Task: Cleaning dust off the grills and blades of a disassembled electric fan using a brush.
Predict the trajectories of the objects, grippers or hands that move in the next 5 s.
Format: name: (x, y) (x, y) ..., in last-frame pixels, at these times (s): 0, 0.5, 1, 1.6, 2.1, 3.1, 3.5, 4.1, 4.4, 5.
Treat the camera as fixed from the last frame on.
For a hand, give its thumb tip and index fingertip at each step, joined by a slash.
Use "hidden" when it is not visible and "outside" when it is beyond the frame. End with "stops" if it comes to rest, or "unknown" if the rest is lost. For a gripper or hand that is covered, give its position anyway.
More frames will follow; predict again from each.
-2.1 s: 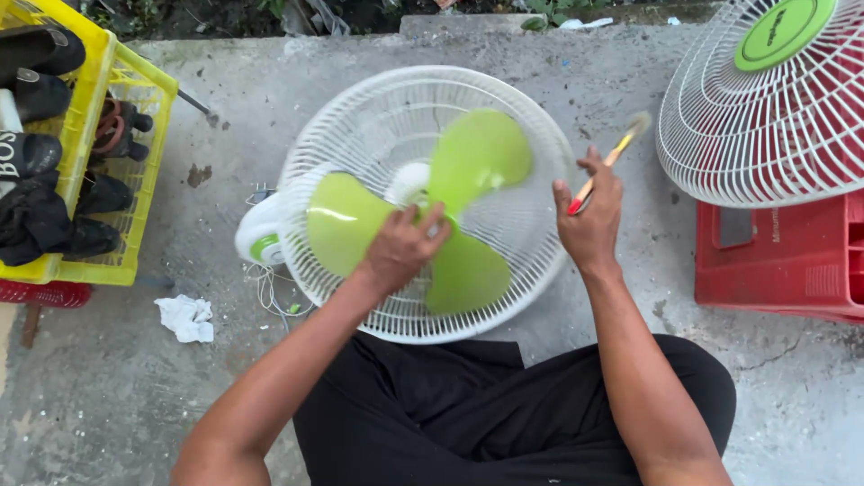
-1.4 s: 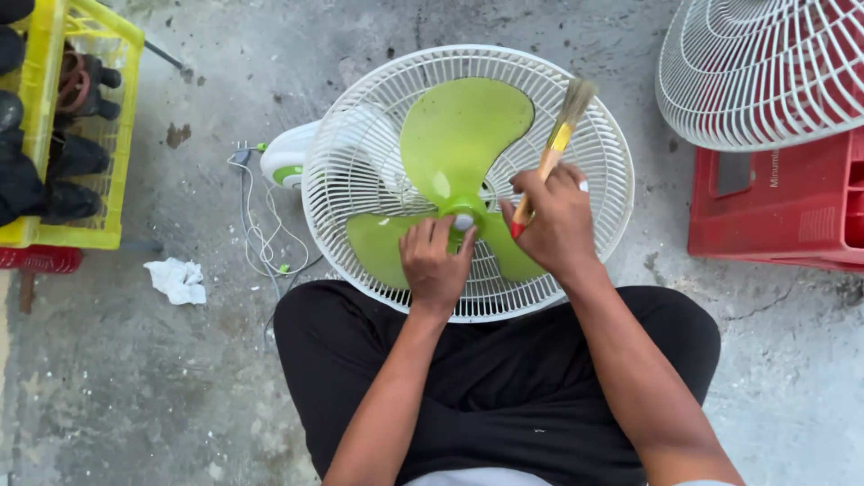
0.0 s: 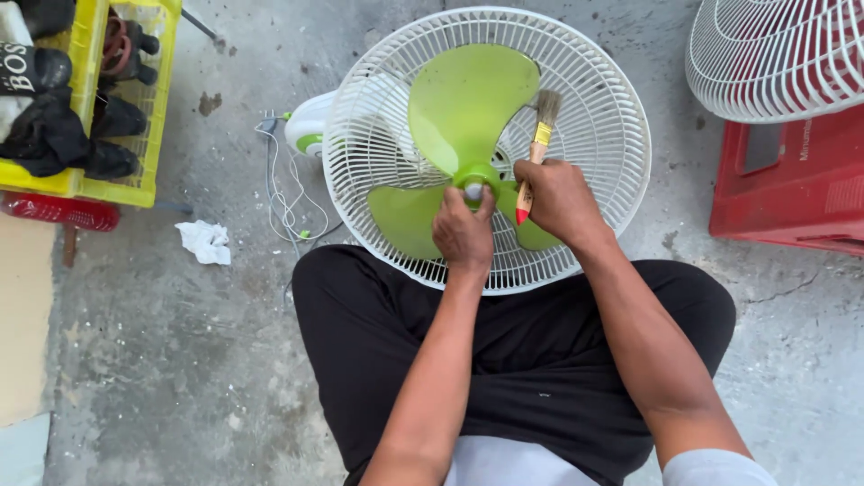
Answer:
white blade locking cap: (474, 193) (480, 188) (474, 190) (474, 189) (474, 188) (475, 186) (474, 186) (474, 185) (474, 194) (463, 217)
left hand: (489, 190)/(464, 198) (493, 192)/(468, 198) (485, 185)/(466, 199) (481, 190)/(479, 182) (486, 192)/(463, 182) (494, 217)/(491, 201) (495, 219)/(493, 195) (496, 219)/(492, 199) (484, 211)/(468, 179) (443, 228)/(468, 203)

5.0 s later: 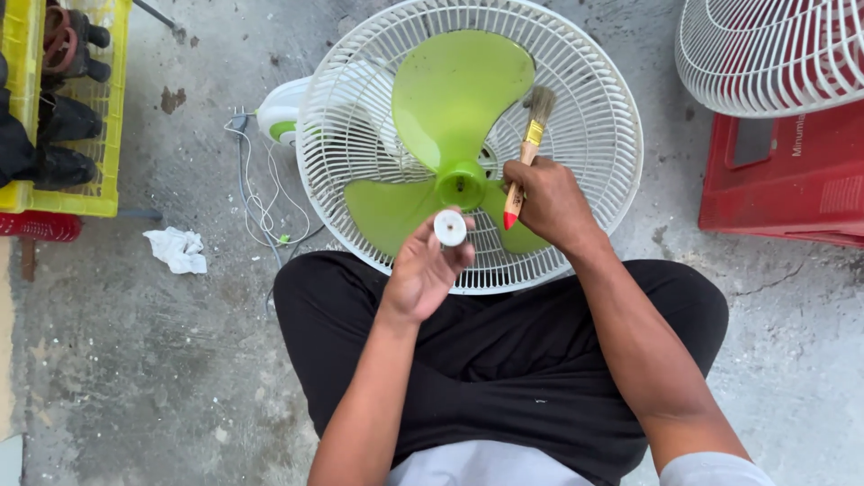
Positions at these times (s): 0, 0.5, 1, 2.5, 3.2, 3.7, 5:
wooden paintbrush with red tip: (527, 157) (589, 206) (527, 246) (586, 192) (565, 253) (541, 257) (547, 172)
white blade locking cap: (450, 228) (424, 222) (425, 225) (433, 264) (451, 254) (439, 248) outside
left hand: (429, 240)/(454, 213) (413, 239)/(422, 196) (414, 240)/(423, 198) (403, 271)/(446, 252) (450, 273)/(451, 231) (453, 261)/(437, 226) outside
right hand: (513, 192)/(513, 185) (650, 201)/(571, 187) (560, 258)/(519, 226) (591, 189)/(583, 171) (553, 238)/(543, 223) (527, 250)/(518, 240) (544, 164)/(533, 166)

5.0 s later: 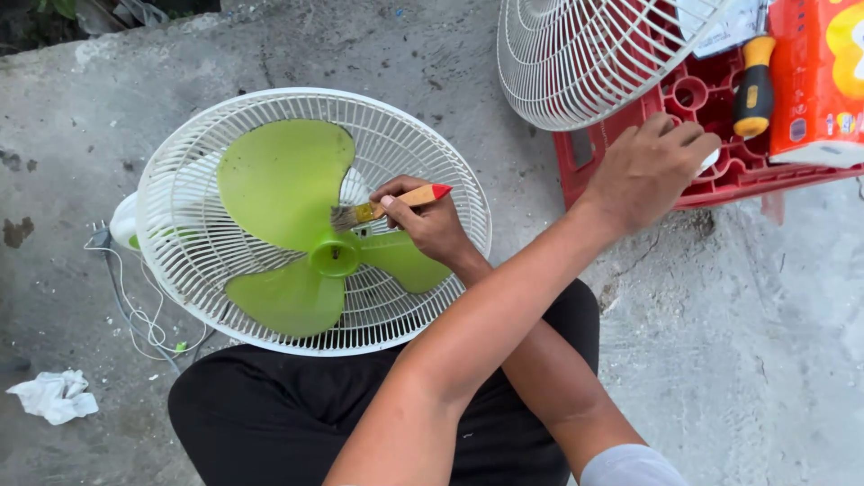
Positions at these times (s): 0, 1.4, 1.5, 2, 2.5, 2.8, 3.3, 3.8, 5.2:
wooden paintbrush with red tip: (390, 205) (450, 159) (451, 164) (429, 177) (488, 150) (371, 221) (366, 202) (447, 162) (422, 69)
green three-blade fan propeller: (335, 252) (335, 239) (335, 242) (330, 258) (250, 329) (218, 309) (139, 259) (217, 133) (260, 171)
white blade locking cap: (707, 159) (686, 162) stops
left hand: (687, 157)/(707, 139) (358, 264)/(325, 221) (359, 267)/(323, 227) (360, 276)/(310, 242) (284, 368)/(239, 283) (170, 356)/(230, 279) (98, 262)/(81, 140) (238, 192)/(197, 69) (271, 215)/(262, 122)
right hand: (384, 199)/(376, 202) (445, 167)/(444, 149) (452, 167)/(458, 139) (429, 193)/(428, 161) (511, 159)/(507, 139) (384, 226)/(376, 204) (356, 218)/(335, 184) (388, 167)/(389, 133) (434, 72)/(427, 55)

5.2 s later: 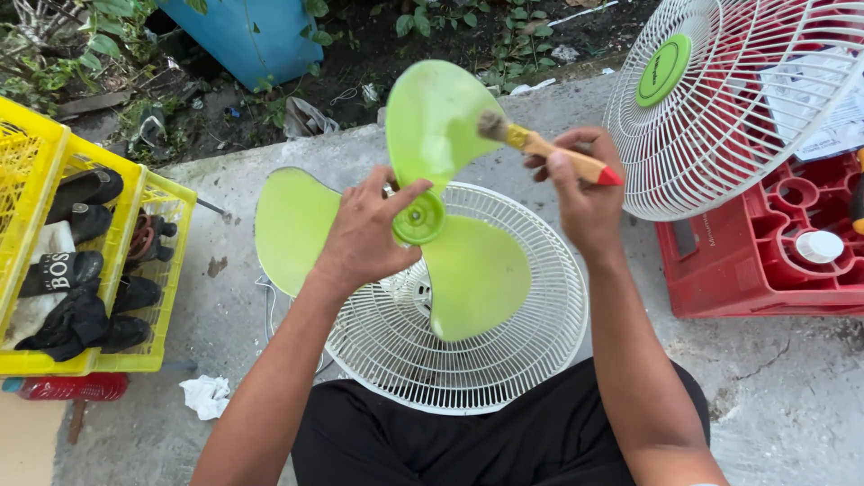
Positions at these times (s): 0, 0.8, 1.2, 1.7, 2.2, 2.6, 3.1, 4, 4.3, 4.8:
wooden paintbrush with red tip: (547, 150) (539, 129) (535, 130) (532, 119) (534, 153) (554, 134) (612, 142) (572, 137) (540, 127) (557, 130)
green three-blade fan propeller: (417, 216) (440, 233) (442, 234) (441, 234) (441, 239) (441, 239) (431, 239) (436, 242) (441, 242) (444, 242)
left hand: (418, 249)/(426, 183) (443, 265)/(450, 204) (438, 267)/(453, 204) (436, 269)/(456, 205) (452, 272)/(452, 211) (450, 272)/(450, 209) (441, 273)/(439, 210) (425, 272)/(451, 215) (430, 272)/(455, 214) (430, 273)/(458, 214)
right hand: (556, 152)/(551, 141) (532, 142)/(537, 132) (526, 144)/(530, 132) (543, 145)/(544, 122) (545, 155)/(535, 143) (552, 149)/(549, 130) (628, 134)/(615, 135) (592, 138)/(577, 129) (562, 151)/(553, 125) (562, 146)/(563, 124)

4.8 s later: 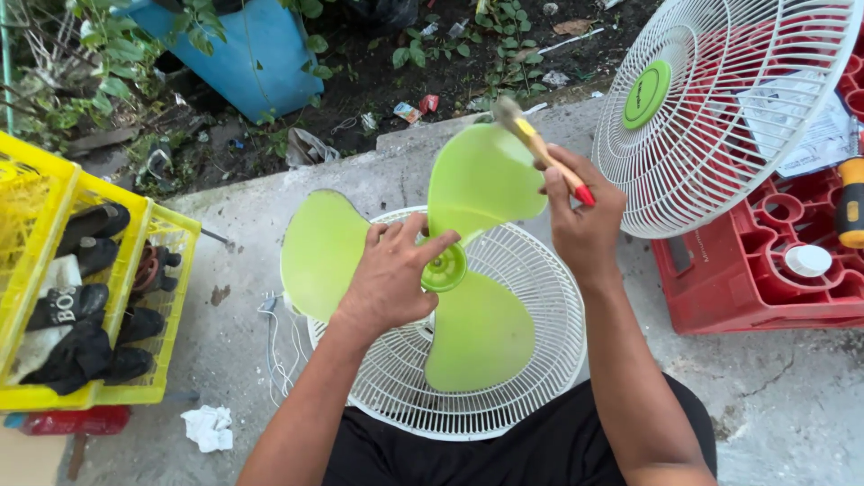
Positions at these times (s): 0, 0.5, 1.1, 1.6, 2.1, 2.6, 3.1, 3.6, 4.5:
wooden paintbrush with red tip: (544, 153) (544, 167) (552, 166) (523, 181) (530, 210) (530, 184) (581, 161) (583, 156) (487, 229)
green three-blade fan propeller: (440, 263) (440, 262) (442, 265) (443, 263) (441, 264) (442, 261) (445, 267) (442, 232) (351, 225)
left hand: (428, 294)/(453, 236) (432, 294)/(454, 235) (440, 297)/(458, 239) (434, 294)/(458, 240) (430, 294)/(458, 240) (433, 293)/(460, 239) (437, 297)/(464, 243) (425, 267)/(465, 230) (389, 230)/(317, 212)
right hand: (550, 168)/(550, 147) (548, 173)/(547, 158) (549, 172)/(551, 153) (534, 190)/(526, 177) (547, 211)/(532, 205) (541, 197)/(532, 177) (582, 174)/(585, 153) (549, 189)/(566, 177) (502, 239)/(488, 222)

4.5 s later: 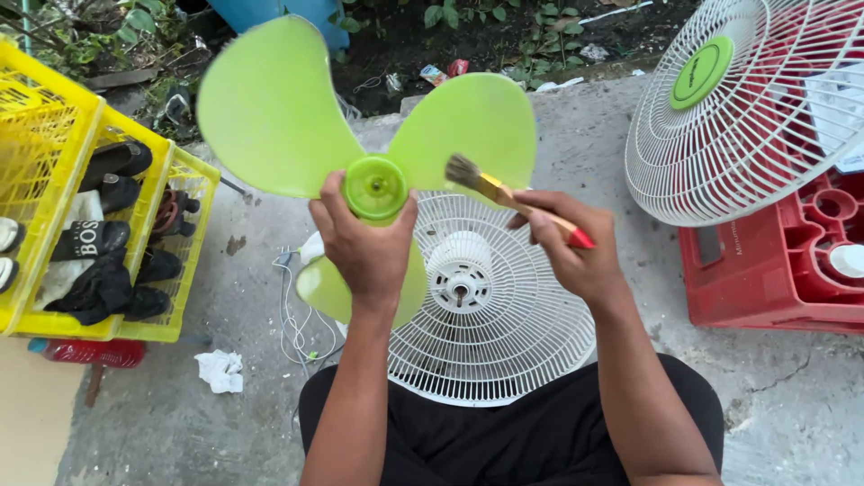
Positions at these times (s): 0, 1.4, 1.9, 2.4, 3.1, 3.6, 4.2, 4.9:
wooden paintbrush with red tip: (518, 203) (501, 214) (602, 185) (572, 178) (558, 181) (623, 154) (533, 186) (541, 170)
green three-blade fan propeller: (377, 188) (384, 180) (434, 219) (441, 232) (440, 233) (442, 246) (459, 266) (461, 268)
left hand: (414, 196)/(343, 172) (421, 187)/(343, 165) (438, 260)/(425, 185) (446, 273)/(439, 196) (444, 272)/(439, 200) (443, 283)/(442, 214) (457, 295)/(464, 235) (456, 302)/(465, 239)
right hand: (533, 214)/(520, 195) (514, 224)/(507, 213) (614, 185)/(611, 172) (571, 186)/(572, 171) (564, 188)/(564, 174) (622, 158)/(622, 146) (549, 192)/(545, 172) (548, 182)/(545, 164)

